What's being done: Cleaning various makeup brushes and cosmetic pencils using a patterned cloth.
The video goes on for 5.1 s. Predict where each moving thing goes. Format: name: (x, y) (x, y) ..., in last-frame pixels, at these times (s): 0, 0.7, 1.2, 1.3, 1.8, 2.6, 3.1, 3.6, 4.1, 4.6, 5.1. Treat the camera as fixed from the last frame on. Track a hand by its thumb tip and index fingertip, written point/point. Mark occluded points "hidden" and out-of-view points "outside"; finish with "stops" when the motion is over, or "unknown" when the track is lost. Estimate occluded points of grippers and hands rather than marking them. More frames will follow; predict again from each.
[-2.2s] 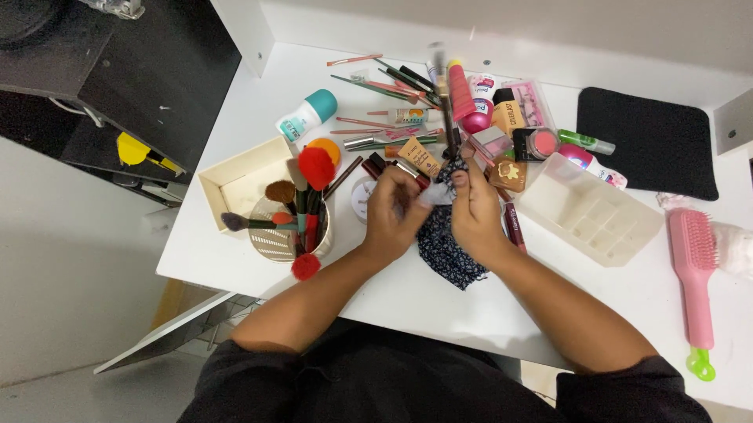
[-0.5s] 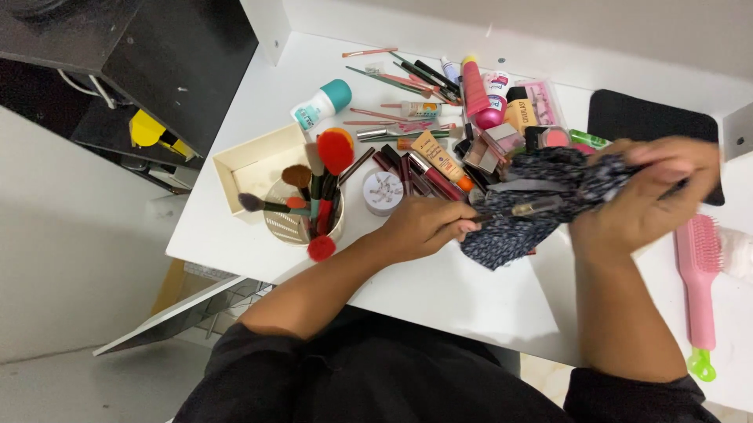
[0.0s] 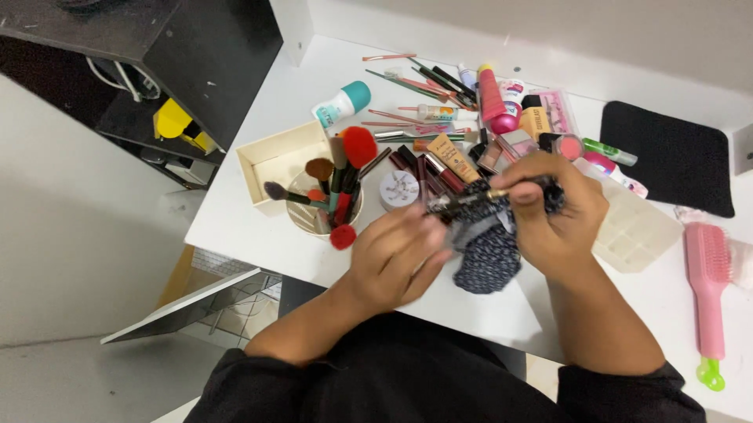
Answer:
dark patterned cloth: (492, 241) (427, 244) (434, 224) (441, 226) (446, 225) (515, 219) (497, 217) (510, 214) (509, 214) (531, 203) (493, 218)
black makeup brush with clear cap: (473, 199) (354, 205) (334, 185) stops
brown cosmetic pencil: (374, 162) (374, 162) (374, 162) (374, 162) (363, 166) (473, 166) (495, 151) (489, 189) (483, 226) (516, 228) (512, 187)
left hand: (450, 250)/(438, 232) (342, 267)/(332, 274) (392, 261)/(396, 259) (391, 244)/(398, 239) (390, 221)/(392, 208) (449, 198)/(460, 196) (483, 210)/(490, 186) (486, 224)/(494, 223) (492, 236)/(492, 234) (498, 244)/(506, 246) (471, 230)/(470, 248)
right hand: (512, 190)/(507, 182) (343, 213)/(356, 179) (371, 160)/(366, 122) (377, 148)/(369, 133) (384, 158)/(367, 150) (522, 172)/(547, 133) (530, 185)/(524, 162) (529, 198)/(542, 180) (522, 203)/(516, 175) (572, 183)/(554, 193) (497, 212)/(500, 186)

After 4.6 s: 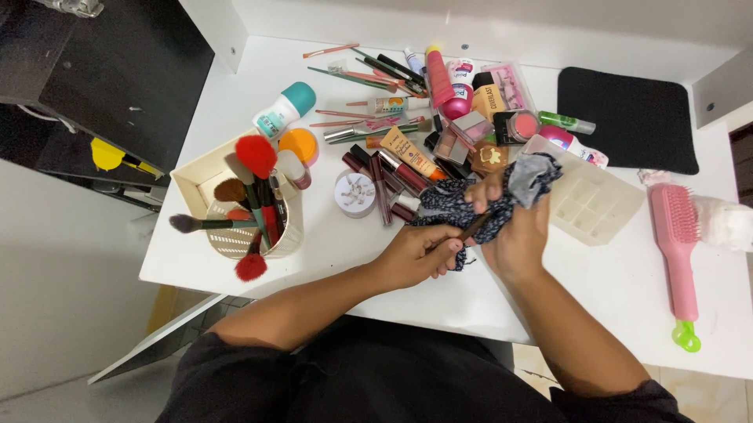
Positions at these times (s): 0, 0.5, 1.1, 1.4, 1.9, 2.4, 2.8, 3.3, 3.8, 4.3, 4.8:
dark patterned cloth: (482, 202) (450, 219) (470, 210) (446, 218) (441, 225) (450, 224) (454, 229) (450, 243) (445, 249) (419, 271) (359, 274)
brown cosmetic pencil: (475, 227) (470, 182) (469, 223) (472, 192) (425, 187) (385, 167) (434, 214) (443, 210) (427, 212) (396, 243) (318, 255)
left hand: (460, 245)/(471, 245) (436, 230)/(438, 248) (454, 241)/(444, 261) (445, 233)/(430, 239) (425, 200)/(436, 179) (385, 172)/(397, 169) (442, 221)/(436, 216) (427, 207)/(432, 227) (436, 218)/(430, 206) (403, 247)/(390, 233) (341, 258)/(324, 248)
right hand: (521, 178)/(505, 189) (451, 214)/(454, 184) (510, 197)/(482, 198) (460, 215)/(440, 206) (450, 211)/(434, 218) (420, 228)/(418, 209) (461, 210)/(461, 185) (442, 222)/(443, 222) (450, 212)/(451, 189) (416, 246)/(409, 222) (319, 253)/(318, 235)

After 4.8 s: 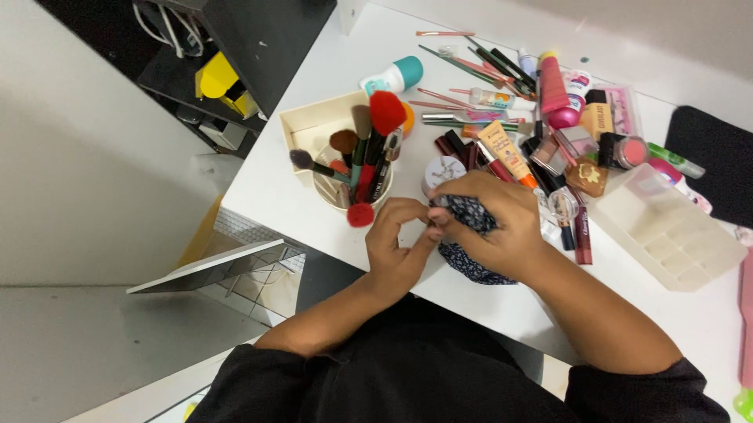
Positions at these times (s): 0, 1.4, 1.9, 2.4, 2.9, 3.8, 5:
dark patterned cloth: (473, 241) (568, 169) (600, 207) (570, 199) (504, 132) (530, 137) (536, 149)
thin green makeup brush: (460, 66) (460, 66) (460, 66) (460, 66) (441, 51) (488, 90) hidden
left hand: (440, 226)/(428, 212) (501, 236)/(504, 224) (461, 118)/(462, 100) (456, 129)/(455, 112) (463, 143)/(452, 99) (467, 141)/(451, 92) (445, 128)/(446, 112)
right hand: (435, 213)/(441, 195) (563, 105)/(562, 67) (584, 129)/(583, 101) (538, 112)/(517, 83) (448, 66)/(453, 24) (477, 66)/(470, 52) (489, 115)/(481, 104)

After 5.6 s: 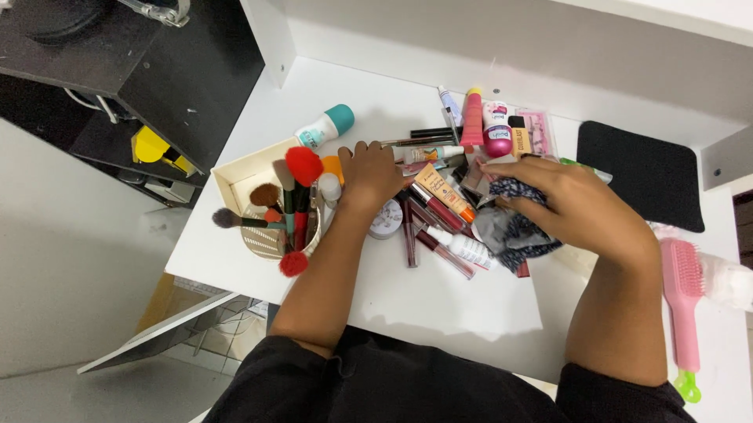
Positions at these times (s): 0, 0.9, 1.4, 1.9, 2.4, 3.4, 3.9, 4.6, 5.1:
dark patterned cloth: (520, 223) (537, 221) (495, 226) (491, 219) (503, 208) (496, 208) (470, 241) (482, 215) (487, 220)
thin pink makeup brush: hidden (433, 141) (461, 157) (437, 157) (466, 196) (450, 156) (456, 148) (462, 173) (466, 191)
left hand: (408, 181)/(386, 169) (431, 128)/(436, 121) (459, 167)/(455, 162) (427, 136)/(434, 138) (472, 178)/(475, 181) (445, 142)/(451, 140) (442, 146)/(446, 136) (465, 170)/(470, 148) (476, 175)/(477, 186)
right hand: (510, 202)/(487, 165) (538, 162)/(525, 150) (475, 181)/(467, 151) (495, 159)/(481, 151) (520, 155)/(512, 123) (516, 139)/(506, 126) (451, 186)/(449, 177) (498, 147)/(492, 132) (514, 150)/(499, 162)

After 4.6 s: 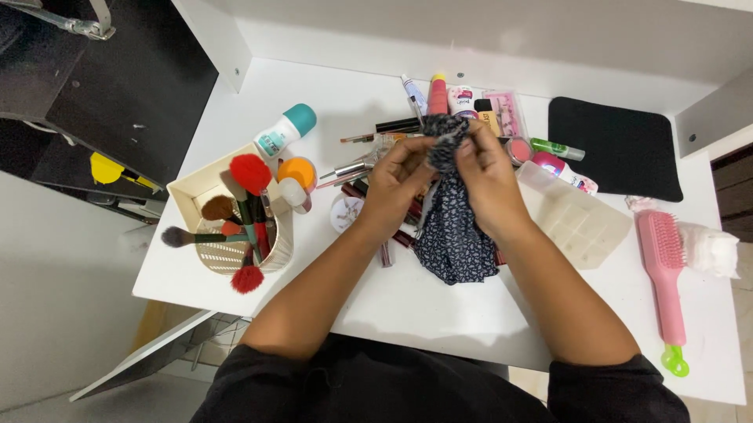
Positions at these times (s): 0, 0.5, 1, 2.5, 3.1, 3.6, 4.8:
dark patterned cloth: (453, 211) (457, 217) (516, 181) (462, 204) (484, 197) (481, 205) (481, 195)
thin pink makeup brush: (427, 171) (433, 189) (443, 157) (427, 192) (449, 161) hidden hidden
left hand: (432, 167)/(435, 143) (443, 171)/(446, 182) (435, 169)/(432, 160) (424, 186)/(424, 165) (438, 173)/(441, 164) (437, 169)/(444, 170) (445, 178)/(449, 179)
right hand: (461, 141)/(454, 126) (476, 142)/(464, 156) (538, 122)/(539, 104) (444, 179)/(447, 158) (478, 144)/(484, 139) (457, 166)/(470, 153) (487, 149)/(493, 109)

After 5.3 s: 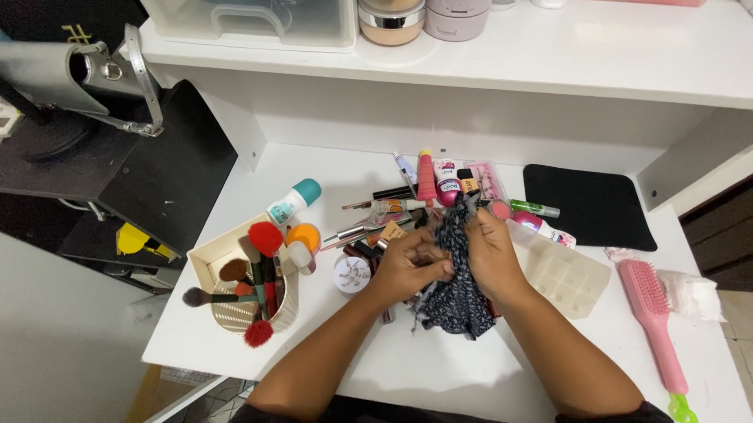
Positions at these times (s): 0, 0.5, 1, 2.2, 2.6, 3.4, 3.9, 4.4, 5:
dark patterned cloth: (455, 273) (464, 263) (439, 288) (469, 248) (464, 257) (462, 261) (469, 253) (463, 231) (431, 199)
thin pink makeup brush: hidden (422, 186) (429, 187) (466, 200) (462, 203) (467, 209) (462, 191) (444, 190) (425, 188)
left hand: (448, 266)/(439, 252) (433, 187)/(440, 178) (423, 184)/(428, 176) (453, 212)/(452, 203) (451, 213)/(451, 206) (459, 216)/(458, 208) (454, 203)/(460, 195) (457, 205)/(458, 196) (400, 162)/(407, 160)
right hand: (465, 219)/(448, 221) (480, 203)/(462, 199) (456, 225)/(434, 217) (498, 196)/(520, 168) (468, 216)/(498, 168) (470, 218)/(502, 172) (513, 190)/(524, 173) (520, 182)/(509, 164) (448, 211)/(440, 201)

